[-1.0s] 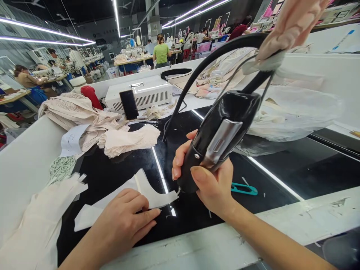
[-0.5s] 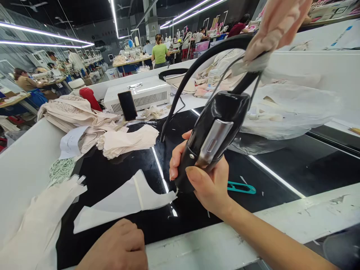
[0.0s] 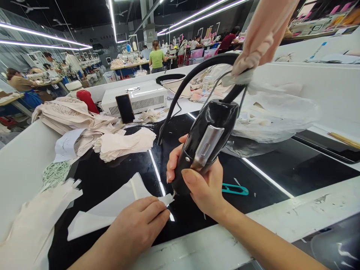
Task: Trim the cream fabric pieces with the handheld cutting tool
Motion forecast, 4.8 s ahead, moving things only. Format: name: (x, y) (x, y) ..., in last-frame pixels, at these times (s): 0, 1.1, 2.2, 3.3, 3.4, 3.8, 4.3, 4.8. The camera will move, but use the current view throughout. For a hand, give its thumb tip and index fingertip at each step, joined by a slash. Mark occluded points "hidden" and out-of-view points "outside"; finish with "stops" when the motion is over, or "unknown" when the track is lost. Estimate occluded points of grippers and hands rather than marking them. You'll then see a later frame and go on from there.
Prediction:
black handheld cutting tool: (204, 146) (189, 140) (195, 142) (196, 143) (197, 137) (188, 132) (171, 136) (158, 139)
cream fabric piece: (119, 202) (110, 199) (108, 199) (116, 196) (129, 190) (141, 206) (137, 213) (136, 217)
left hand: (163, 218)/(170, 213) (155, 209)/(162, 204) (154, 209)/(161, 204) (143, 204)/(151, 199) (138, 200)/(147, 198) (142, 198)/(145, 206) (147, 196)/(153, 184) (145, 196)/(156, 175)
right hand: (179, 169)/(183, 149) (165, 161)/(172, 142) (171, 166)/(175, 142) (173, 162)/(178, 143) (174, 152)/(180, 138) (166, 144)/(176, 139) (152, 148)/(161, 143) (140, 155)/(151, 146)

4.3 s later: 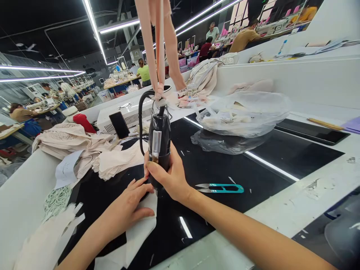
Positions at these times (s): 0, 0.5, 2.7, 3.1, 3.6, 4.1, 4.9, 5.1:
black handheld cutting tool: (159, 148) (148, 152) hidden (155, 157) (155, 159) (153, 160) (152, 158) (153, 147)
cream fabric piece: (138, 229) (137, 233) (135, 235) (134, 238) (134, 239) (132, 242) (134, 237) (142, 224)
left hand: (150, 210)/(154, 197) (148, 210)/(156, 187) (147, 213)/(147, 206) (146, 213)/(150, 204) (146, 212)/(149, 203) (145, 213)/(151, 211) (143, 208)/(148, 205) (142, 220)/(147, 217)
right hand: (143, 162)/(152, 155) (132, 170)/(143, 159) unknown

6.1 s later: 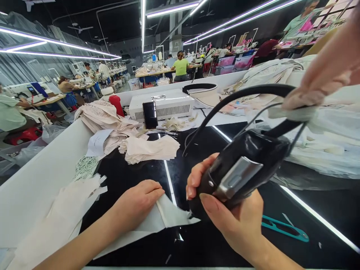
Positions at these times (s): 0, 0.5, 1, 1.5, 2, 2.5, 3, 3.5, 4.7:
black handheld cutting tool: (236, 172) (235, 153) (201, 140) (201, 142) (207, 147) (215, 150) (231, 150) (265, 175) (219, 168)
cream fabric piece: (156, 218) (155, 221) (155, 220) (155, 221) (157, 221) (156, 223) (155, 221) (152, 213) (142, 214)
left hand: (153, 196)/(165, 194) (153, 200)/(164, 196) (155, 198)/(165, 196) (154, 201)/(165, 199) (155, 203)/(166, 200) (155, 206)/(166, 204) (150, 204)/(165, 204) (163, 218)/(178, 218) (156, 223)/(178, 222)
right hand: (202, 188)/(208, 172) (191, 168)/(199, 149) (163, 149)/(174, 138) (164, 150)/(174, 141) (166, 156)/(177, 145) (175, 160)/(185, 148) (186, 160)/(197, 147) (221, 190)/(228, 166) (189, 176)/(204, 168)

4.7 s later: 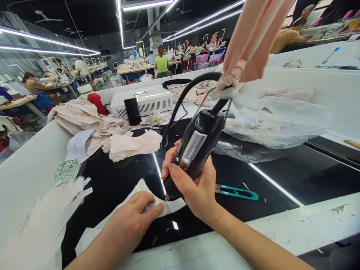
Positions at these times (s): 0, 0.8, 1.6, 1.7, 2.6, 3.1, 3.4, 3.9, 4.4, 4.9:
black handheld cutting tool: (193, 152) (169, 149) (187, 131) (192, 129) (236, 128) stops
cream fabric piece: (129, 205) (128, 207) (148, 207) (149, 206) (131, 137) (133, 141) (128, 143) (131, 144) stops
cream fabric piece: (45, 221) (45, 221) (45, 221) (45, 221) (45, 221) (45, 221) (45, 221) (45, 221) outside (58, 250)
left hand: (144, 212)/(164, 207) (144, 210)/(164, 204) (149, 200)/(157, 197) (149, 197)/(155, 198) (124, 124)/(123, 122) (123, 136)/(121, 134) (113, 143)/(111, 140) (57, 204)/(53, 202) (59, 199)/(55, 202) (108, 201)/(107, 184)
right hand: (165, 161)/(178, 153) (154, 157)/(164, 148) (163, 147)/(174, 137) (169, 146)/(176, 133) (151, 136)/(148, 137) (143, 131)/(144, 127) (144, 138)/(141, 138) (137, 162)/(134, 165) (134, 174)/(133, 177) (98, 218)/(108, 194)

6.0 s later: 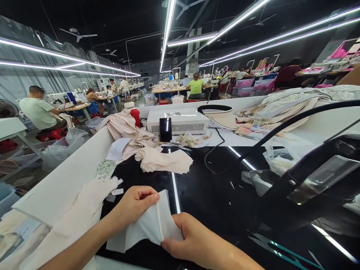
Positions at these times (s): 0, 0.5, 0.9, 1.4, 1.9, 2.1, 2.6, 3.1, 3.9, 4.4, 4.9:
black handheld cutting tool: (312, 184) (312, 184) (312, 184) (312, 184) (311, 175) (294, 169) (243, 182) (240, 182) (244, 185) (249, 184) (250, 184)
cream fabric piece: (149, 223) (166, 206) (168, 204) (167, 204) (165, 205) (164, 203) (164, 202) (163, 201) stops
left hand: (160, 193)/(157, 205) (180, 235)/(179, 218) (174, 234)/(179, 222) (172, 232)/(180, 224) (191, 239)/(187, 240) (189, 231)/(188, 239) (189, 232)/(192, 239) (186, 234)/(193, 237) (183, 237)/(189, 233) stops
right hand: (166, 243)/(175, 244) (187, 194)/(170, 192) (201, 183)/(183, 176) (211, 206)/(190, 198) (273, 181)/(301, 152) (248, 175)/(270, 156) (215, 202)/(232, 168) (212, 201)/(228, 169) (213, 201)/(227, 170) (213, 197)/(226, 167) (210, 193)/(223, 171)

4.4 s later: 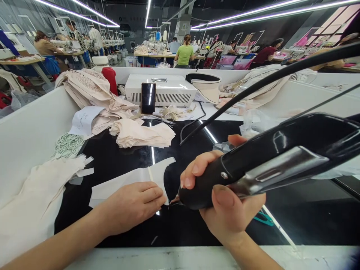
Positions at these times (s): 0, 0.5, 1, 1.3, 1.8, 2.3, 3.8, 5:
black handheld cutting tool: (264, 162) (259, 161) (251, 161) (252, 172) (261, 142) (244, 145) (349, 141) (281, 134)
cream fabric piece: (139, 178) (139, 177) (139, 178) (138, 180) (133, 198) (133, 198) (127, 199) (126, 197)
left hand: (159, 204)/(166, 201) (160, 204)/(166, 201) (161, 204)/(167, 200) (160, 210)/(164, 209) (171, 199)/(178, 197) (176, 197)/(176, 189) (173, 194)/(180, 191) (172, 193)/(178, 190)
right hand: (213, 182)/(233, 139) (206, 176)/(225, 145) (203, 175)/(220, 154) (210, 195)/(227, 159) (230, 142)/(248, 140) (218, 147)/(242, 133) (200, 195)/(197, 196) (306, 167)/(319, 102)

